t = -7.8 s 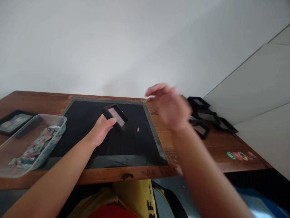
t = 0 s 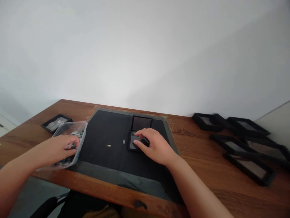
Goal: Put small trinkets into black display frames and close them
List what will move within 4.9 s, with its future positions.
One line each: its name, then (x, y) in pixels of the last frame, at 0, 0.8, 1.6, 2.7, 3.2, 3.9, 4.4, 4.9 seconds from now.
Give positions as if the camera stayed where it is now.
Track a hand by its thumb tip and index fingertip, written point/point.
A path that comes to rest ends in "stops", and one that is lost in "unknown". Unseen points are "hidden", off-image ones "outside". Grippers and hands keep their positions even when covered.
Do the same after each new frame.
small teal trinkets: hidden (73, 146) (75, 130) (142, 130) (143, 128) (140, 134) (139, 136) (137, 139)
left hand: (76, 149)/(73, 149) (74, 151)/(74, 151) (71, 127)/(74, 129) (136, 128)/(137, 127) (141, 131)/(139, 132) (131, 134)/(131, 131) (127, 141)/(129, 134) (131, 143)/(129, 139)
right hand: (135, 141)/(135, 137) (136, 140)/(136, 136) (140, 134)/(139, 131) (141, 133)/(142, 128) (142, 132)/(146, 127) (137, 136)/(141, 132) (136, 139)/(138, 134) (135, 139)/(138, 135)

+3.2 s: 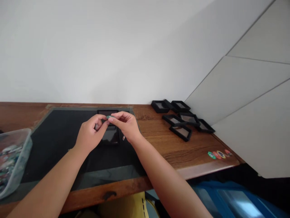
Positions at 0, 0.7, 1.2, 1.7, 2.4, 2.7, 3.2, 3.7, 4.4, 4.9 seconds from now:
small teal trinkets: (109, 118) (109, 124) (107, 127) (106, 129) (106, 131) (106, 131) (107, 129) (105, 130) stops
left hand: (107, 121)/(106, 122) (99, 127)/(99, 123) (94, 134)/(98, 128) (100, 136)/(99, 132) (102, 136)/(98, 135) (103, 135)/(99, 132) (101, 133)/(100, 133) (103, 133)/(98, 134) (101, 128)/(98, 130) (98, 131)/(97, 129)
right hand: (106, 122)/(111, 117) (104, 127)/(108, 122) (105, 130)/(106, 125) (104, 130)/(106, 126) (104, 132)/(107, 129) (105, 133)/(107, 131) (107, 134)/(107, 130) (106, 132)/(106, 128) (107, 131)/(104, 127) (110, 129)/(105, 126)

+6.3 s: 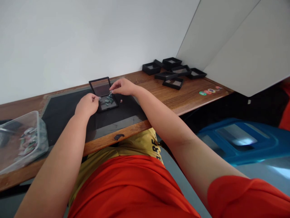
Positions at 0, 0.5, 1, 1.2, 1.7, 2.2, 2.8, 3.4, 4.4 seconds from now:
left hand: (97, 98)/(98, 100) (98, 99)/(97, 101) (102, 99)/(101, 102) (102, 101)/(102, 102) (102, 103)/(100, 103) (104, 102)/(102, 103) (103, 100)/(100, 103) (108, 102)/(107, 102) (97, 98)/(97, 99)
right hand: (112, 93)/(109, 91) (117, 92)/(114, 91) (119, 95)/(117, 93) (119, 95)/(117, 93) (118, 95)/(116, 91) (111, 98)/(110, 97) (110, 104)/(109, 102) (111, 95)/(114, 94) (116, 93)/(111, 94)

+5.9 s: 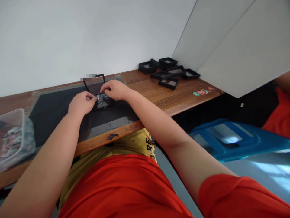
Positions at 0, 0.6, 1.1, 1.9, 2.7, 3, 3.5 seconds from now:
left hand: (96, 99)/(94, 100) (95, 98)/(94, 99) (95, 98)/(94, 100) (94, 97)/(93, 99) (91, 96)/(92, 98) (96, 98)/(93, 99) (96, 99)/(94, 100)
right hand: (107, 91)/(101, 94) (108, 88)/(102, 92) (108, 92)/(102, 97) (106, 91)/(107, 97) (102, 96)/(102, 96) (102, 97)/(103, 95) (102, 96)/(103, 100)

